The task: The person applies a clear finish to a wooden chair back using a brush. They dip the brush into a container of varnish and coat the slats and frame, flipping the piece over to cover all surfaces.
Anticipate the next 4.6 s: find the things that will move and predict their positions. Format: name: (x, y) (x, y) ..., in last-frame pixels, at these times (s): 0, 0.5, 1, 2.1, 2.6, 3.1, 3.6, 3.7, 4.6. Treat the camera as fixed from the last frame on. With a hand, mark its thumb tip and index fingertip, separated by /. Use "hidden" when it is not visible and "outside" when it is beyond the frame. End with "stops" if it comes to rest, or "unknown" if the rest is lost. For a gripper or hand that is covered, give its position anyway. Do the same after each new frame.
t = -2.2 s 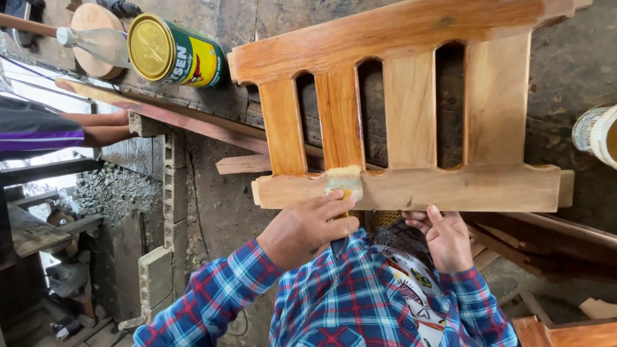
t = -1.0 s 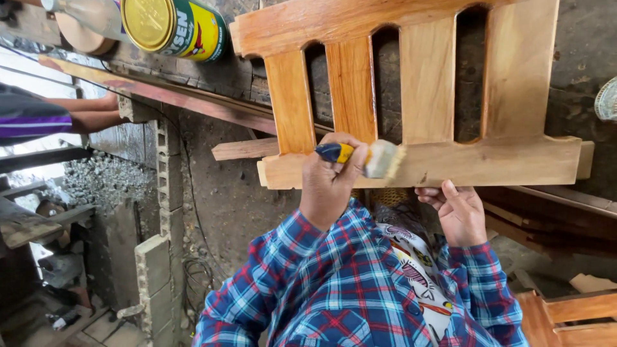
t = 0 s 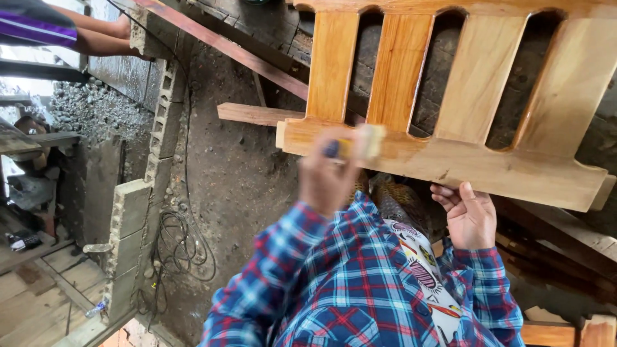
paintbrush with blue and yellow handle: (354, 146) (399, 173) (278, 155) (386, 153) (420, 48) (404, 84) (391, 158) (393, 155) (302, 147)
left hand: (361, 148)/(357, 141) (409, 181)/(406, 177) (284, 152)/(281, 153) (383, 170)/(403, 167) (428, 62)/(439, 51) (411, 107)/(423, 93) (391, 175)/(411, 167) (402, 168)/(412, 157) (315, 146)/(307, 141)

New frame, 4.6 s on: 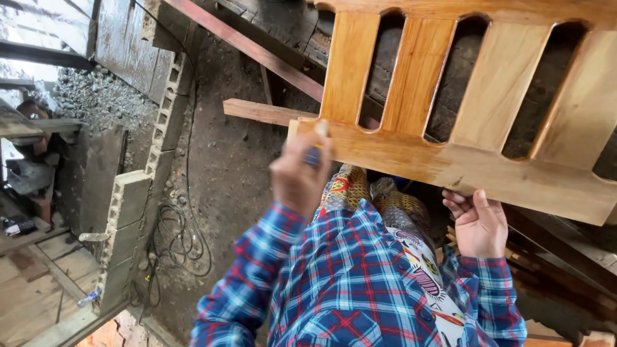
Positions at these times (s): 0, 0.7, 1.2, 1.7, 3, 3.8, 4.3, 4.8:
paintbrush with blue and yellow handle: (316, 144) (295, 161) (387, 162) (311, 150) outside outside outside outside
left hand: (330, 144)/(322, 138) (298, 156)/(295, 157) (390, 162)/(384, 155) (322, 149)/(316, 145) outside outside outside outside
right hand: (480, 191)/(464, 186) (480, 190)/(469, 191) (481, 191)/(465, 184) (482, 191)/(471, 185) (472, 194)/(474, 219) (470, 193)/(475, 224) (539, 204)/(516, 218) (544, 204)/(512, 220)

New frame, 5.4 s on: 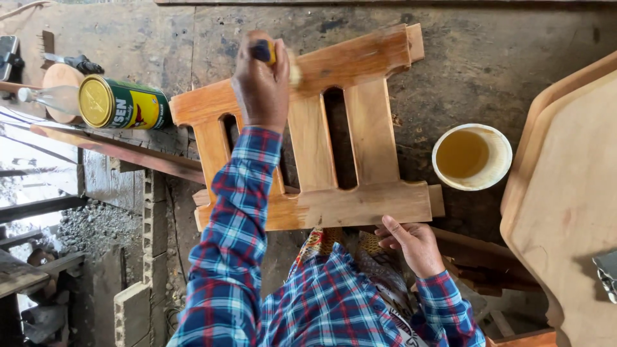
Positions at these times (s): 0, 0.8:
paintbrush with blue and yellow handle: (276, 60) (280, 77)
left hand: (281, 42)/(274, 45) (285, 62)/(280, 70)

